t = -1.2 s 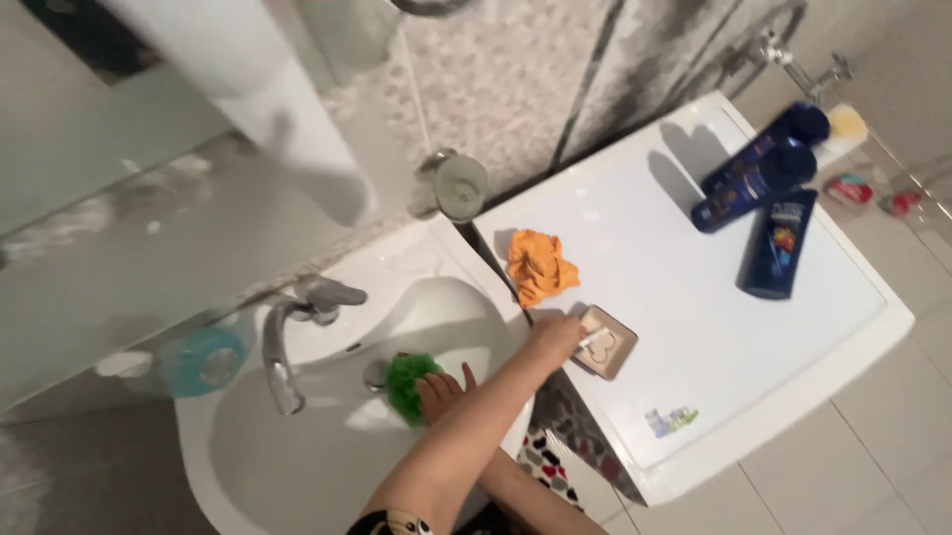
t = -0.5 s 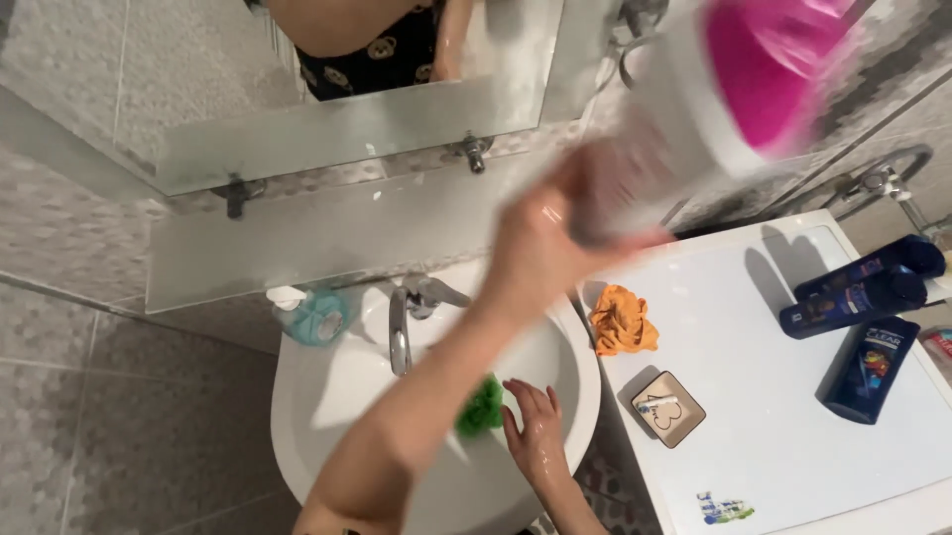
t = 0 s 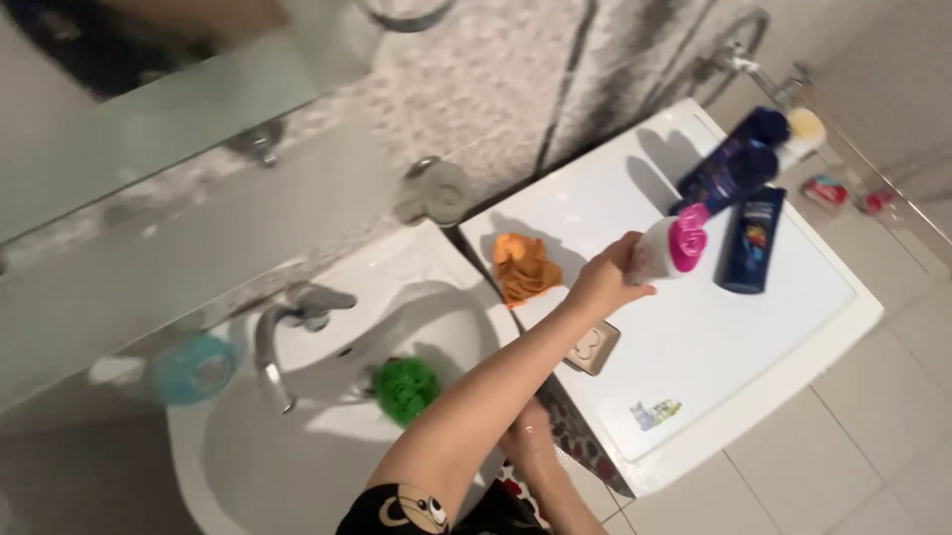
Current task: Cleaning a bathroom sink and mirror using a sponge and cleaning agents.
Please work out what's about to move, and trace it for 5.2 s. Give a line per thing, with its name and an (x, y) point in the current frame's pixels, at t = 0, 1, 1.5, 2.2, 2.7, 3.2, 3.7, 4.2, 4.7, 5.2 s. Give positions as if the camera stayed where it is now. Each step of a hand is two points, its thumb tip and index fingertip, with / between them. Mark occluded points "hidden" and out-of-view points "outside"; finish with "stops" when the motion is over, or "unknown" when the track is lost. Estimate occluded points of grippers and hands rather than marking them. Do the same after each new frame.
green mesh sponge: (406, 389) (431, 361) (136, 296) (1, 393) outside (339, 239) (361, 237) (301, 275) (145, 379) (356, 241)
left hand: (658, 292)/(647, 244) (340, 454)/(338, 427) (26, 436)/(84, 398) outside/(70, 432) outside/(18, 428) (11, 448)/(47, 439) (30, 444)/(63, 441) (53, 438)/(87, 433) (42, 447)/(9, 428) (2, 452)/outside
right hand: (489, 411)/(495, 385) (442, 371)/(429, 334) (196, 312)/(160, 266) (70, 401)/(29, 356) (59, 446)/outside (390, 217)/(369, 202) (380, 229)/(360, 218) (339, 262)/(332, 254) (201, 348)/(187, 349) (440, 204)/(427, 179)

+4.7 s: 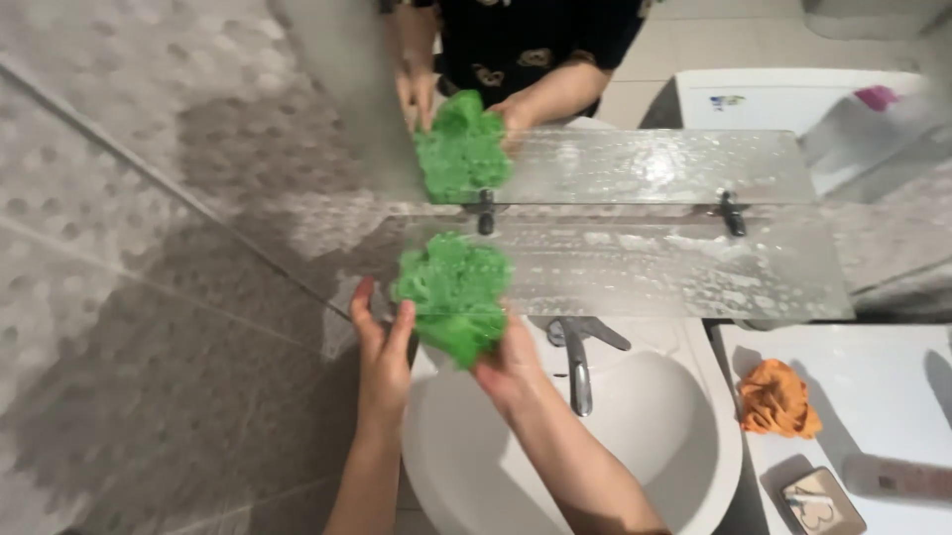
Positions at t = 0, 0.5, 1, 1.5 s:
green mesh sponge: (455, 294) (846, 302) (661, 389) (564, 409)
orange cloth: (778, 400) (778, 400) (778, 400) (754, 354)
left hand: (403, 307)/(373, 277) (391, 296)/(391, 261) (402, 291)/(401, 257) (439, 340)/(435, 321)
right hand: (506, 294)/(484, 287) (859, 300)/(843, 270) (684, 403)/(685, 374) (738, 363)/(772, 355)

